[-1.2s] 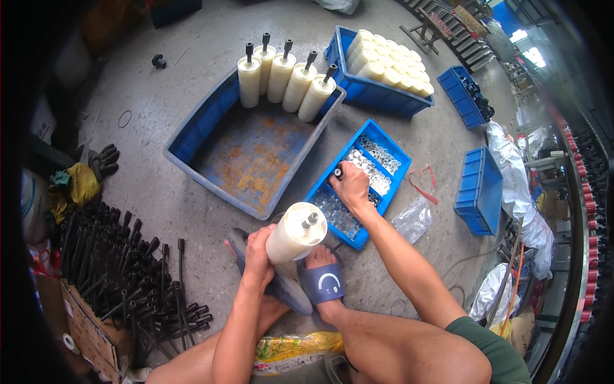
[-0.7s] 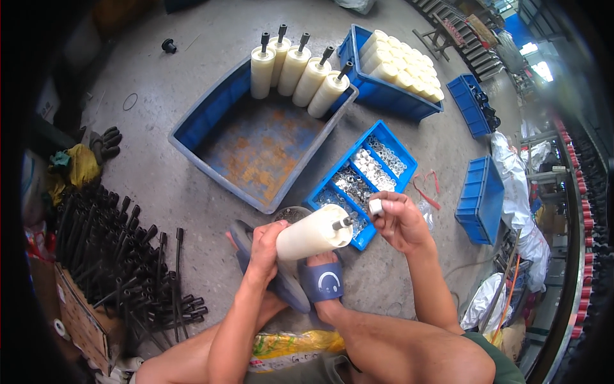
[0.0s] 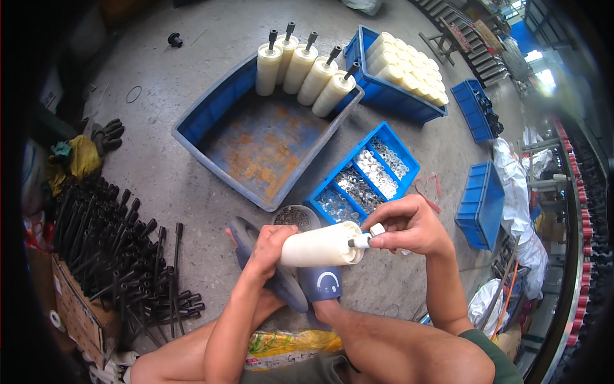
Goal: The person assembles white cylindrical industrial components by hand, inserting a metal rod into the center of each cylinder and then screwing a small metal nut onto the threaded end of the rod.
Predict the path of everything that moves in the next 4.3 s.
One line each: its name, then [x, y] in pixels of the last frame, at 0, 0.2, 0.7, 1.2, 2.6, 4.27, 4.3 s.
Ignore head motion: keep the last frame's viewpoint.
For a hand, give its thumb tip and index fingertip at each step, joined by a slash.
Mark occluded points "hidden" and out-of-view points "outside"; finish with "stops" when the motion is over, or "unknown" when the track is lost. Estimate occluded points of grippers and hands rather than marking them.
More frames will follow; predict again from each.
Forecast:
white cylindrical roller with metal rod: [321, 246] [322, 237] [316, 231] [287, 230] [302, 240] [298, 234] [298, 234]
small white plastic spacer: [361, 241] [351, 230] [349, 225] hidden hidden hidden hidden
small white plastic spacer: [377, 229] [377, 227] [369, 222] [299, 228] [328, 241] [325, 232] [326, 232]
left hand: [294, 226]/[302, 240] [293, 222]/[305, 234] [279, 217]/[297, 227] [256, 214]/[275, 214] [273, 218]/[288, 223] [267, 215]/[282, 218] [267, 215]/[282, 218]
right hand: [373, 244]/[368, 228] [369, 239]/[368, 219] [365, 238]/[370, 213] [347, 186]/[346, 181] [337, 241]/[338, 243] [335, 240]/[331, 230] [337, 240]/[333, 230]

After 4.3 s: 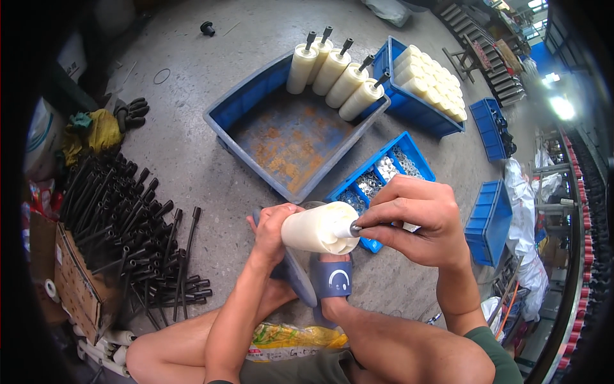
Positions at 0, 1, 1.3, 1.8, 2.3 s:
small white plastic spacer: [345, 229] [362, 216] [367, 215] [370, 207] [367, 214]
small metal nut: [355, 229] [376, 212] [379, 209] [384, 204] [382, 210]
left hand: [290, 208]/[304, 212] [288, 209]/[296, 221] [284, 207]/[294, 220] [278, 204]/[291, 213] [283, 211]/[289, 225]
right hand: [368, 232]/[366, 221] [383, 218]/[388, 203] [381, 212]/[389, 200] [385, 197]/[392, 199] [383, 210]/[389, 203]

